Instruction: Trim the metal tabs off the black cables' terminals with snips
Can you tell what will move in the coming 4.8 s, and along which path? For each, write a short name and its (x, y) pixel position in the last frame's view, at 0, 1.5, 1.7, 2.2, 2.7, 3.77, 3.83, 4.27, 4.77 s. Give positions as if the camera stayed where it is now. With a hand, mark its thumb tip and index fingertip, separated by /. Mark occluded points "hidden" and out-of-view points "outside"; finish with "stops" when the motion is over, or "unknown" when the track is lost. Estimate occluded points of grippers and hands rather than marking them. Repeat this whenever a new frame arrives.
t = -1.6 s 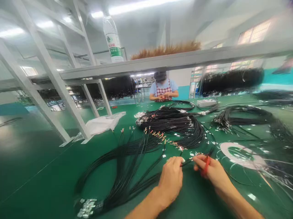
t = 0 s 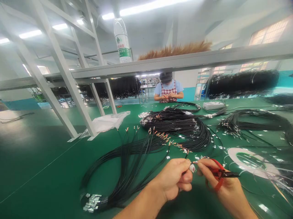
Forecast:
red-handled snips: (221, 174) (202, 183) (202, 183) (204, 184) (206, 173) (200, 180) (200, 180) (203, 181) (206, 177)
black cable with metal terminal: (126, 207) (187, 160) (188, 161) (191, 165) (186, 158) (188, 171) (188, 171) (188, 183) (188, 186)
left hand: (197, 160)/(191, 171) (187, 156)/(188, 169) (188, 158)/(188, 171) (194, 163)/(187, 173) (188, 156)/(183, 165) (187, 171)/(188, 162) (187, 171)/(188, 162) (185, 171)/(183, 158) (178, 164)/(178, 158)
right hand: (199, 166)/(197, 168) (186, 173)/(200, 190) (188, 173)/(201, 190) (187, 176)/(201, 191) (190, 167)/(197, 180) (190, 176)/(189, 180) (189, 175)/(189, 180) (185, 173)/(185, 176) (185, 171)/(184, 180)

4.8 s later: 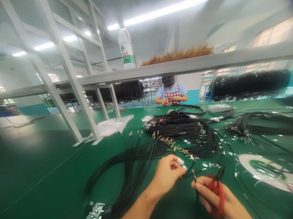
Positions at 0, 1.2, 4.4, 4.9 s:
red-handled snips: (218, 187) (212, 194) (236, 171) (228, 179)
black cable with metal terminal: (197, 198) (197, 197) (193, 216) (193, 216)
left hand: (186, 172)/(185, 165) (190, 174)/(187, 166) (183, 174)/(189, 175) (178, 172)/(185, 170)
right hand: (194, 180)/(192, 190) (192, 187)/(190, 189) (221, 164)/(239, 180) (210, 164)/(208, 172)

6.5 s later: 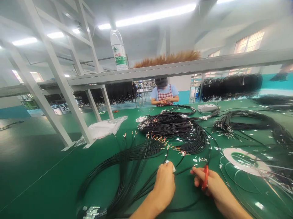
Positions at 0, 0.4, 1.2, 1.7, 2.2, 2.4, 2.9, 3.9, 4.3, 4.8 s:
red-handled snips: (206, 174) (210, 174) (202, 178) (200, 179) (200, 178) (200, 177) (201, 177) (203, 176) (203, 177) (210, 171)
black cable with metal terminal: (183, 209) (183, 209) (181, 196) (183, 197) (183, 195) (184, 194) (181, 193) (181, 190) (181, 189) (183, 184)
left hand: (170, 176)/(175, 174) (176, 181)/(179, 176) (183, 162)/(180, 166) (181, 165)/(183, 166) (175, 152)/(178, 150) (178, 152)/(181, 151) (177, 148)/(180, 149) (187, 149)/(186, 153) (188, 144)/(185, 150) (192, 152)/(189, 156)
right hand: (191, 166)/(193, 174) (194, 163)/(193, 173) (184, 170)/(191, 183) (183, 172)/(185, 181) (184, 169)/(185, 178) (184, 168)/(186, 177) (185, 167)/(186, 176) (187, 167)/(188, 177) (188, 166)/(188, 176) (198, 161)/(197, 165)

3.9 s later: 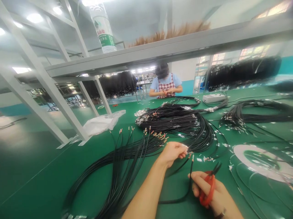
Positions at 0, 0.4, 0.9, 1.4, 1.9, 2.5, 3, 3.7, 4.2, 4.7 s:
red-handled snips: (209, 184) (209, 185) (218, 176) (201, 154) (203, 153) (204, 155) (202, 153) (207, 153) (206, 153) (203, 152)
black cable with metal terminal: (181, 200) (181, 199) (183, 192) stops
left hand: (190, 148)/(188, 153) (190, 143)/(187, 149) (196, 152)/(192, 156) (192, 151)/(189, 155) (193, 147)/(189, 151) (192, 145)/(190, 148) (190, 143)/(189, 149) (197, 151)/(195, 151) (194, 153)/(196, 153) (187, 147)/(190, 148)
right hand: (188, 172)/(190, 182) (190, 171)/(189, 181) (202, 163)/(201, 167) (194, 150)/(192, 146) (192, 146)/(191, 147) (193, 147)/(191, 148) (194, 149)/(193, 148) (195, 146)/(193, 145) (194, 146)/(192, 144) (194, 148)/(192, 149)

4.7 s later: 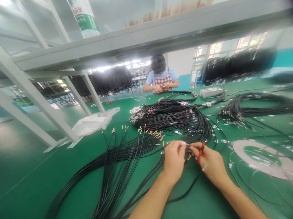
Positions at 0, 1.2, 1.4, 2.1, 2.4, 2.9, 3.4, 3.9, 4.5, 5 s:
red-handled snips: (201, 152) (207, 154) (207, 153) (210, 152) (208, 153) (213, 161) (226, 174) (220, 177) (222, 179) (223, 178)
black cable with metal terminal: (174, 173) (174, 173) (174, 173) (174, 173) (174, 173) (174, 173) (150, 200) (146, 202) (147, 199) (147, 197)
left hand: (184, 146)/(188, 147) (190, 145)/(190, 148) (190, 146)/(189, 149) (177, 141)/(180, 143) (178, 146)/(180, 149) (182, 162)/(183, 158) (194, 171)/(199, 176) (192, 167)/(196, 178) (200, 177)/(202, 184) (196, 171)/(198, 178)
right hand: (191, 148)/(190, 149) (192, 149)/(189, 151) (193, 149)/(190, 150) (196, 143)/(193, 146) (195, 144)/(194, 149) (199, 150)/(194, 152) (208, 161)/(205, 170) (203, 166)/(203, 176) (202, 168)/(206, 180) (203, 167)/(202, 176)

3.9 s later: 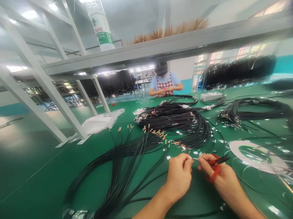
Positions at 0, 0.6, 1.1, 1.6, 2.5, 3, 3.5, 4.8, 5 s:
red-handled snips: (215, 168) (217, 169) (217, 168) (216, 167) (219, 168) (212, 170) (211, 182) (213, 184) (213, 184)
left hand: (192, 160)/(194, 169) (198, 168)/(199, 173) (195, 163)/(196, 169) (197, 160)/(193, 163) (193, 160)/(194, 170) (194, 156)/(194, 162) (192, 155)/(192, 159) (195, 159)/(196, 165) (196, 158)/(196, 166)
right hand: (200, 158)/(200, 167) (200, 160)/(203, 171) (200, 159)/(200, 168) (198, 158)/(200, 168) (204, 164)/(201, 165) (196, 162)/(200, 176) (192, 168)/(201, 190) (192, 172)/(207, 194) (193, 171)/(208, 194)

